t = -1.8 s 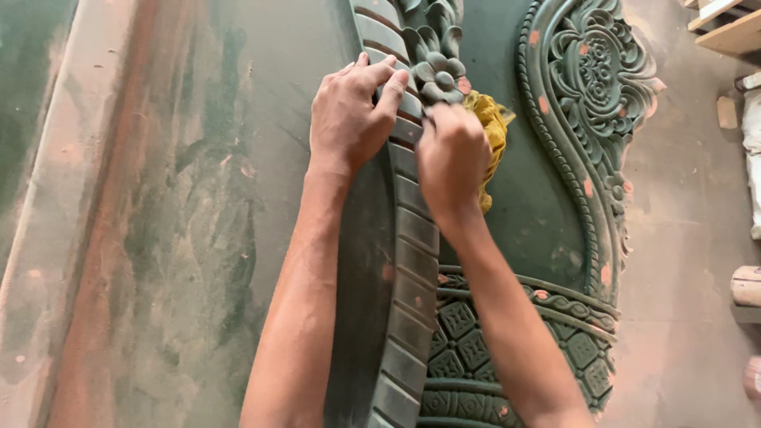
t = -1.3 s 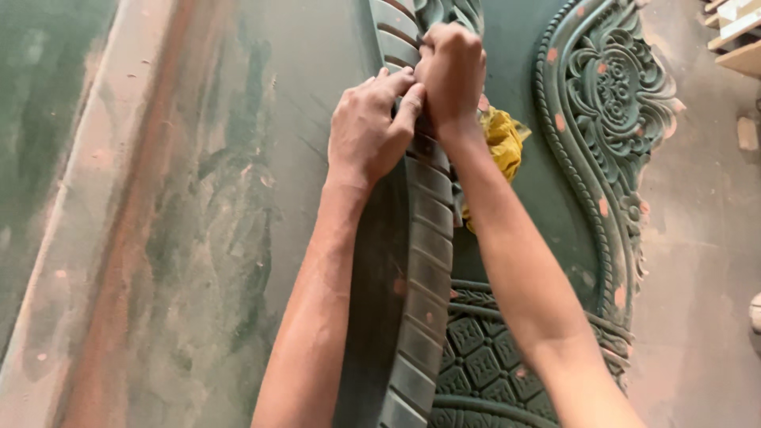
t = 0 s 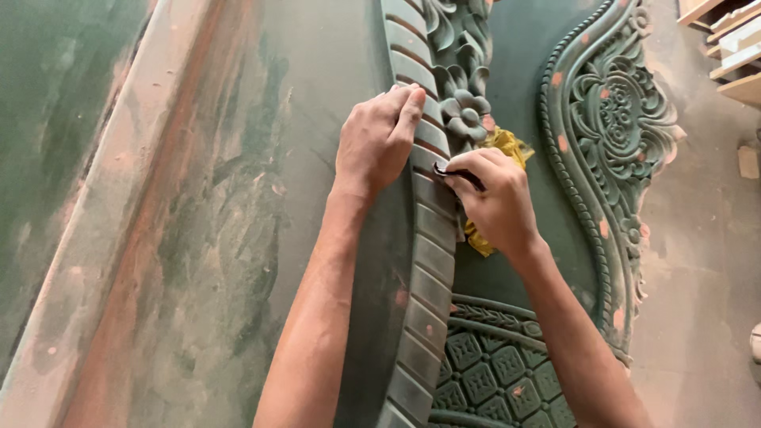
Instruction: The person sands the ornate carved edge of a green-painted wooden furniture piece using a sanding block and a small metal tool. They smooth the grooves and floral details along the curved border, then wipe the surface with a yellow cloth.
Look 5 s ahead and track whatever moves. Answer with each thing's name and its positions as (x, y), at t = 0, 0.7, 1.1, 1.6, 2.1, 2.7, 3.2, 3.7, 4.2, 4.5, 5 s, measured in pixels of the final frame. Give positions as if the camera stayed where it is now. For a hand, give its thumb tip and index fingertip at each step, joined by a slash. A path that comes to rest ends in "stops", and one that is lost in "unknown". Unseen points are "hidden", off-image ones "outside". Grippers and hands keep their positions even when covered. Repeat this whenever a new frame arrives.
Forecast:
folded dark gray sandpaper: (457, 176) (444, 180) (425, 170) (408, 153) (451, 189) (420, 132) (447, 129) (472, 127) (445, 126) (415, 111) (399, 114)
left hand: (416, 93)/(420, 97) (418, 90)/(418, 103) (413, 88)/(425, 97) (411, 93)/(421, 96) (424, 92)/(427, 88) (418, 88)/(421, 85) (417, 90)/(410, 72) (421, 88)/(410, 74) (420, 88)/(380, 40) (401, 76)/(361, 32) (390, 78)/(349, 34)
right hand: (450, 180)/(450, 167) (434, 174)/(430, 161) (429, 175)/(425, 161) (418, 177)/(399, 165) (454, 186)/(451, 178) (427, 148)/(421, 139) (406, 146)/(404, 133) (471, 136)/(465, 129) (434, 114)/(427, 104) (427, 113)/(417, 105) (408, 117)/(387, 100)

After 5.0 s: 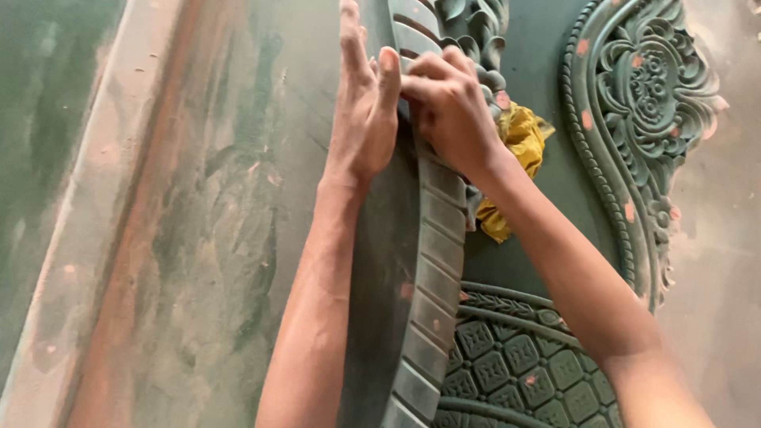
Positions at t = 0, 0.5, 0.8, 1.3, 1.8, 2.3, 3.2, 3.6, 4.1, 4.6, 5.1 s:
folded dark gray sandpaper: (404, 93) (479, 106) (430, 59) (386, 45) (422, 56) (471, 80) (404, 21) (424, 28) outside outside (451, 15)
left hand: (391, 54)/(347, 5) (404, 56)/outside (407, 55)/(362, 2) (395, 52)/outside (414, 57)/(375, 6) (405, 53)/(370, 5) (408, 54)/(366, 6) (392, 48)/(352, 2) (408, 53)/(363, 5) (414, 57)/(369, 3) (406, 56)/(364, 5)
right hand: (415, 96)/(391, 78) (489, 114)/(478, 103) (441, 56)/(436, 42) (398, 50)/(390, 38) (426, 55)/(415, 46) (481, 88)/(469, 77) (414, 23)/(404, 14) (431, 29)/(421, 26) outside outside (445, 11)/(433, 3)

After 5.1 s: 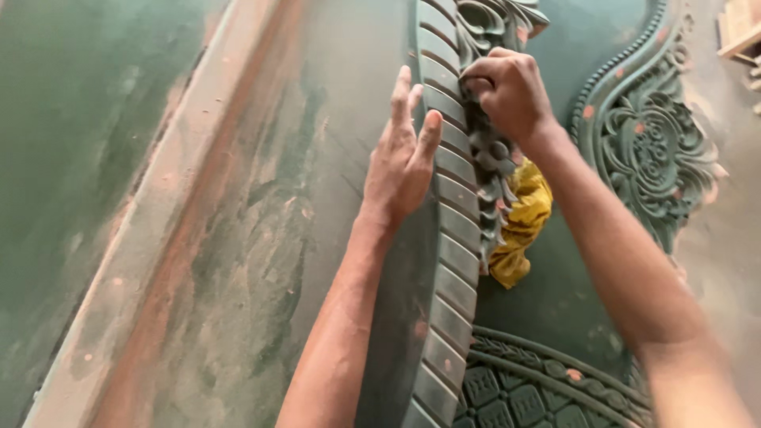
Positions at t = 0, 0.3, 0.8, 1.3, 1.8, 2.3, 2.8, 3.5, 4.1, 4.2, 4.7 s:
folded dark gray sandpaper: (473, 81) (474, 42) (451, 37) (451, 40) outside outside (486, 12) outside outside outside (456, 18)
left hand: (435, 115)/(400, 70) (462, 131)/(428, 82) (471, 134)/(426, 76) stops
right hand: (468, 78)/(458, 70) (470, 47)/(468, 34) (442, 31)/(435, 24) (445, 35)/(439, 32) outside outside (487, 22)/(479, 16) outside outside outside outside

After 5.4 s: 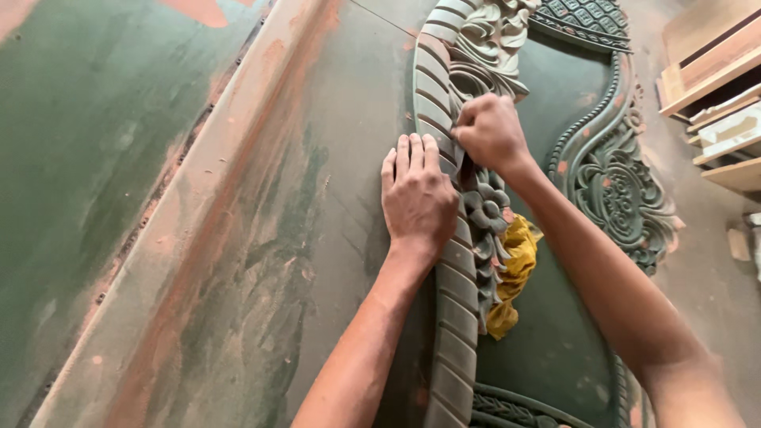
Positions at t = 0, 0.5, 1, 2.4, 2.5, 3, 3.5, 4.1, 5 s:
folded dark gray sandpaper: (458, 143) (468, 203) outside outside outside outside outside outside (466, 244)
left hand: (440, 175)/(423, 137) (439, 172)/(422, 133) (480, 236)/(455, 189) outside outside outside outside outside (372, 271)/(320, 278)
right hand: (456, 129)/(456, 127) (470, 207)/(464, 201) (532, 423)/(532, 405) outside outside outside outside outside (487, 268)/(463, 242)

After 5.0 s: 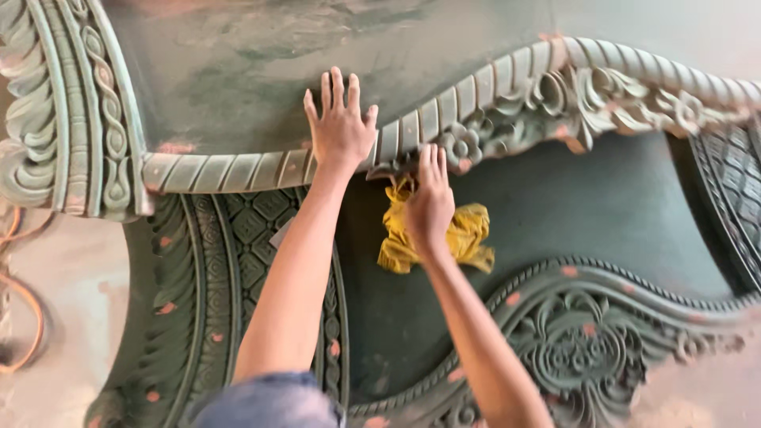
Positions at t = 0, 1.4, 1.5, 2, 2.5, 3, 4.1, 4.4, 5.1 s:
folded dark gray sandpaper: (426, 152) (436, 157) (429, 159) (397, 162) (419, 173) (468, 154) (470, 129) (483, 164) (490, 147)
left hand: (372, 107)/(350, 73) (365, 112)/(349, 80) (365, 112)/(348, 79) (364, 113)/(348, 79) (370, 119)/(346, 82) (392, 99)/(345, 73) (392, 99)/(345, 71) (393, 99)/(346, 71) (398, 84)/(340, 66)
right hand: (421, 189)/(424, 143) (430, 208)/(422, 158) (426, 215)/(423, 163) (406, 208)/(398, 151) (434, 216)/(423, 165) (453, 177)/(471, 144) (437, 162)/(472, 136) (464, 199)/(473, 153) (480, 196)/(485, 144)

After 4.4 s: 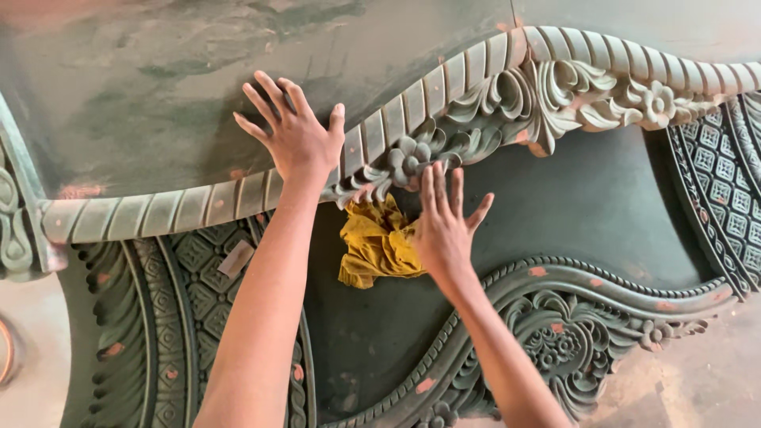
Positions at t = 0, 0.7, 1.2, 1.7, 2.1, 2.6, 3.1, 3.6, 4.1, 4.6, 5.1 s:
folded dark gray sandpaper: (440, 174) (449, 152) (461, 130) (421, 139) (456, 111) (433, 132) (438, 163) (429, 123) (403, 166) (373, 198) (435, 269)
left hand: (336, 107)/(279, 77) (340, 90)/(271, 73) (376, 83)/(307, 69) (378, 85)/(309, 71) (379, 85)/(309, 70) (378, 86)/(309, 70) (378, 87)/(310, 70) (378, 86)/(312, 68) (378, 86)/(313, 69) (371, 76)/(312, 66) (406, 203)/(379, 161)
right hand: (423, 211)/(428, 163) (442, 204)/(442, 151) (464, 177)/(457, 133) (446, 161)/(418, 134) (461, 145)/(441, 113) (433, 181)/(423, 143) (445, 197)/(430, 149) (442, 189)/(420, 139) (420, 205)/(406, 154) (382, 244)/(363, 201) (443, 285)/(439, 256)

